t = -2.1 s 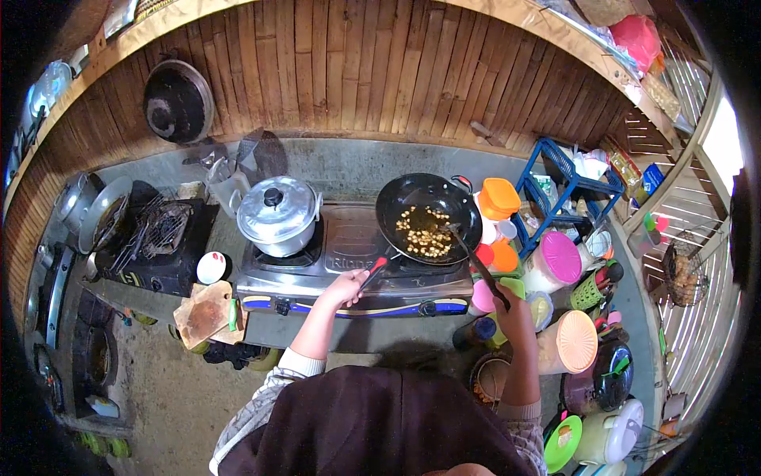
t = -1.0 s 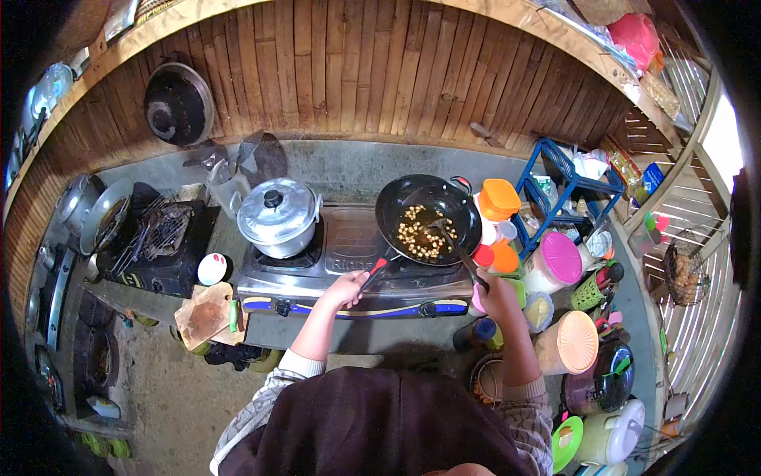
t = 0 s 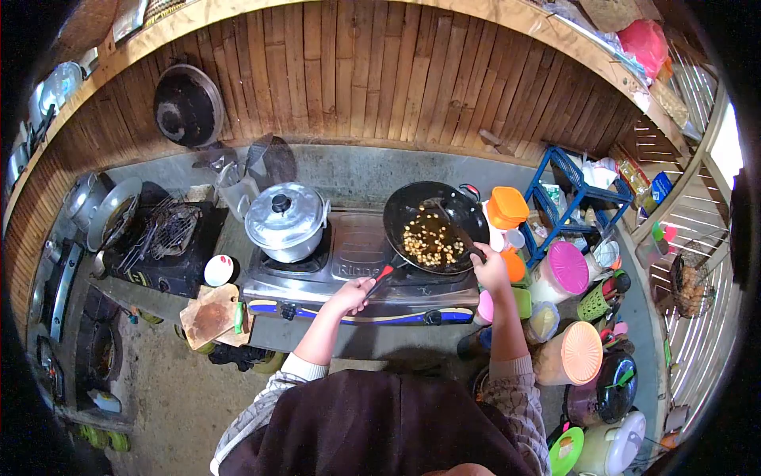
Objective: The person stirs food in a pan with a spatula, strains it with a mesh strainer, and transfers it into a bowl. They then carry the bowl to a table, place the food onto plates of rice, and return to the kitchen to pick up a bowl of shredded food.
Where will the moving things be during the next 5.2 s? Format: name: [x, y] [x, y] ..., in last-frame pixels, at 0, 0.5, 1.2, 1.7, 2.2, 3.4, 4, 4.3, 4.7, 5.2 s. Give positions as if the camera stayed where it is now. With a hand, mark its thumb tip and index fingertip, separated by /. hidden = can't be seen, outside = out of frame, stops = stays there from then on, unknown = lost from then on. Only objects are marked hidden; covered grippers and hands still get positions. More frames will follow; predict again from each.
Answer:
dark wooden spatula: [458, 231] [451, 246] [496, 287] [486, 283] [453, 252] [490, 286] [498, 291] [477, 280] [457, 250] [455, 236]
right hand: [473, 253]/[476, 240] [465, 268]/[469, 254] [523, 322]/[526, 306] [511, 316]/[514, 301] [472, 279]/[474, 268] [516, 311]/[517, 298] [527, 319]/[529, 305] [501, 307]/[504, 294] [474, 277]/[479, 265] [465, 258]/[470, 247]

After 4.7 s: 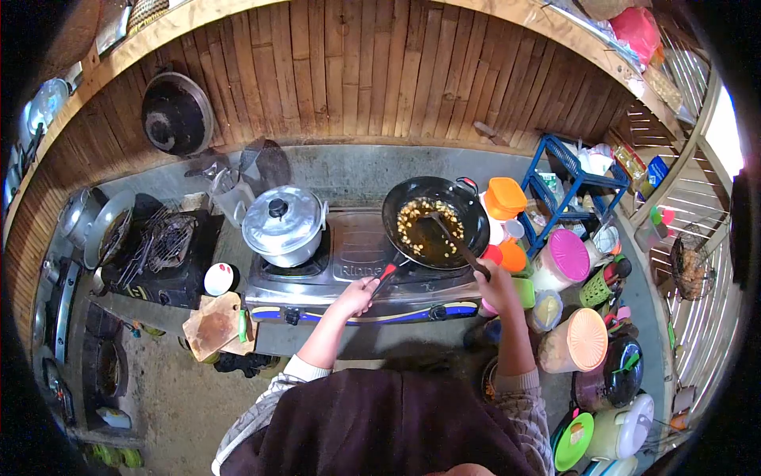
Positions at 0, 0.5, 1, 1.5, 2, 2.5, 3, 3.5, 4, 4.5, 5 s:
dark wooden spatula: [459, 245] [456, 231] [452, 248] [471, 285] [509, 293] [508, 281] [494, 268] [469, 241] [454, 232] [456, 239] [473, 278]
right hand: [478, 271]/[482, 259] [468, 253]/[472, 241] [469, 273]/[473, 259] [494, 312]/[495, 298] [535, 326]/[540, 309] [538, 315]/[540, 299] [517, 296]/[519, 280] [485, 269]/[489, 254] [469, 256]/[471, 244] [470, 263]/[473, 252] [498, 312]/[501, 297]

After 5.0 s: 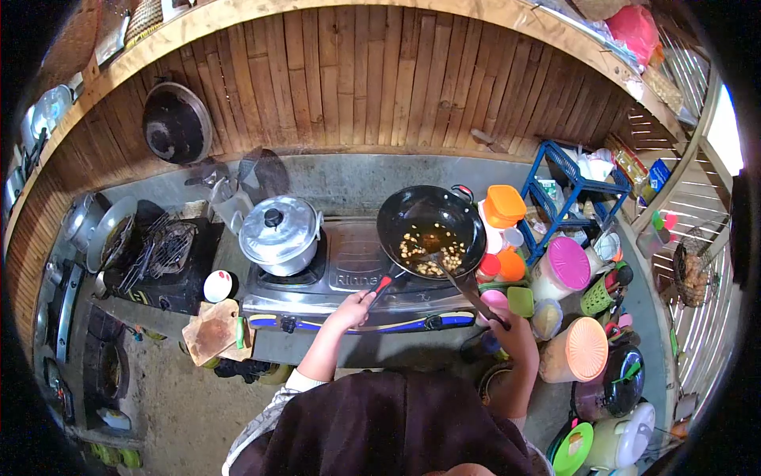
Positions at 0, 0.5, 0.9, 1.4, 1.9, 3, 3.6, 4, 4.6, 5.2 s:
dark wooden spatula: [466, 289] [495, 295] [488, 291] [463, 266] [451, 244] [484, 294] [491, 298] [462, 289] [440, 249] [475, 266]
right hand: [492, 323]/[495, 308] [524, 329]/[527, 315] [518, 319]/[518, 307] [475, 299]/[481, 285] [459, 273]/[466, 259] [510, 327]/[514, 312] [522, 333]/[524, 319] [487, 323]/[491, 310] [455, 277]/[459, 264] [489, 291]/[492, 279]

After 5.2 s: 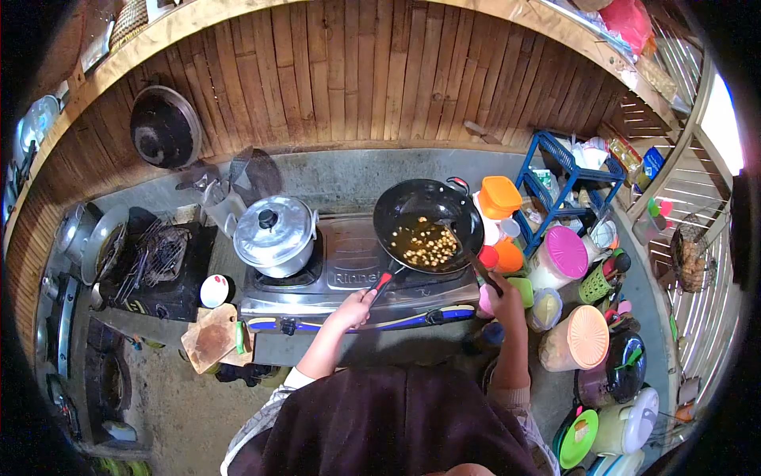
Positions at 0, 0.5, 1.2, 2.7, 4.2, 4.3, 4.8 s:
dark wooden spatula: [474, 259] [492, 290] [488, 288] [453, 251] [484, 281] [479, 277] [454, 244]
right hand: [490, 284]/[492, 271] [517, 315]/[518, 299] [518, 319]/[522, 304] [472, 274]/[475, 262] [512, 312]/[512, 298] [503, 308]/[503, 291] [466, 275]/[472, 260]

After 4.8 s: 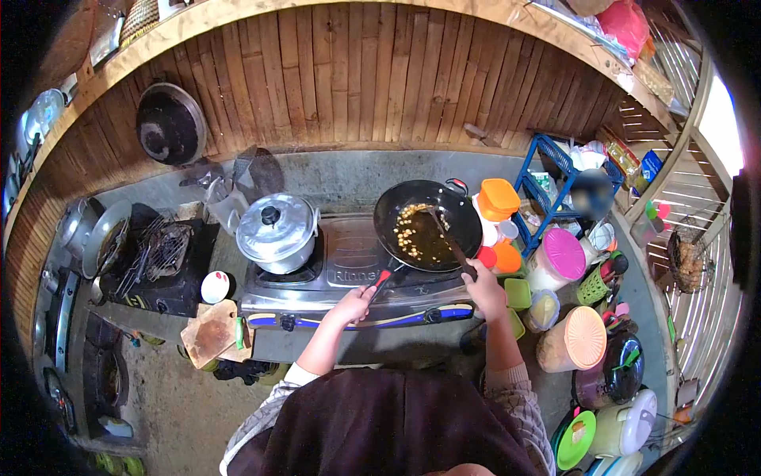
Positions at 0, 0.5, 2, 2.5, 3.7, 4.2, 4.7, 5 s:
dark wooden spatula: [452, 243] [448, 231] [496, 288] [481, 286] [456, 239] [481, 266] [482, 286] [463, 275]
right hand: [464, 273]/[470, 259] [457, 257]/[461, 243] [526, 318]/[526, 304] [508, 318]/[511, 301] [469, 266]/[474, 253] [501, 293]/[503, 278] [510, 315]/[513, 299] [482, 314]/[483, 305]

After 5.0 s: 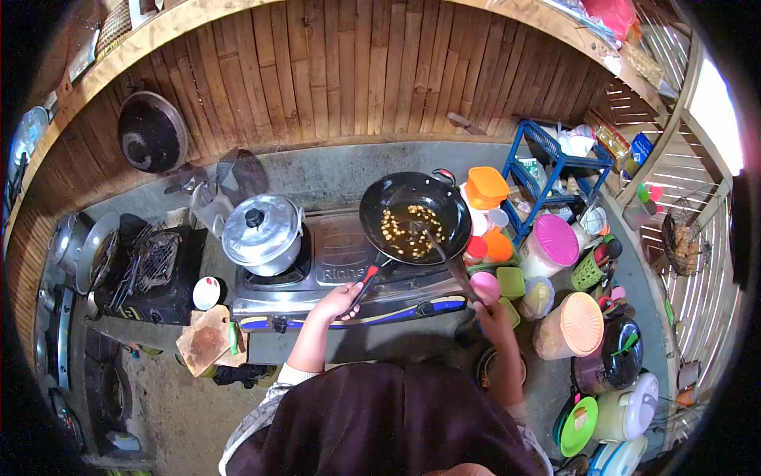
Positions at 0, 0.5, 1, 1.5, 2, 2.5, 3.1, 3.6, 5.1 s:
dark wooden spatula: [453, 267] [443, 252] [439, 245] [439, 258] stops
wire mesh strainer: [490, 369] [490, 369] [490, 369] [490, 369] [490, 369] [490, 369] [490, 369] [490, 369] [611, 368]
left hand: [361, 281]/[362, 291] [349, 280]/[361, 292] [339, 279]/[365, 294] [341, 285]/[370, 295] [406, 319]/[417, 323] [419, 326]/[428, 320] [451, 353]/[461, 359] [485, 390]/[487, 397] [475, 374]/[478, 381]
right hand: [474, 306]/[475, 297] [456, 286]/[458, 275] [446, 279]/[451, 265] [472, 277]/[461, 278] [419, 309]/[435, 308] [426, 302]/[431, 314] [469, 350]/[462, 355] [499, 411]/[511, 412] [498, 432]/[505, 427]

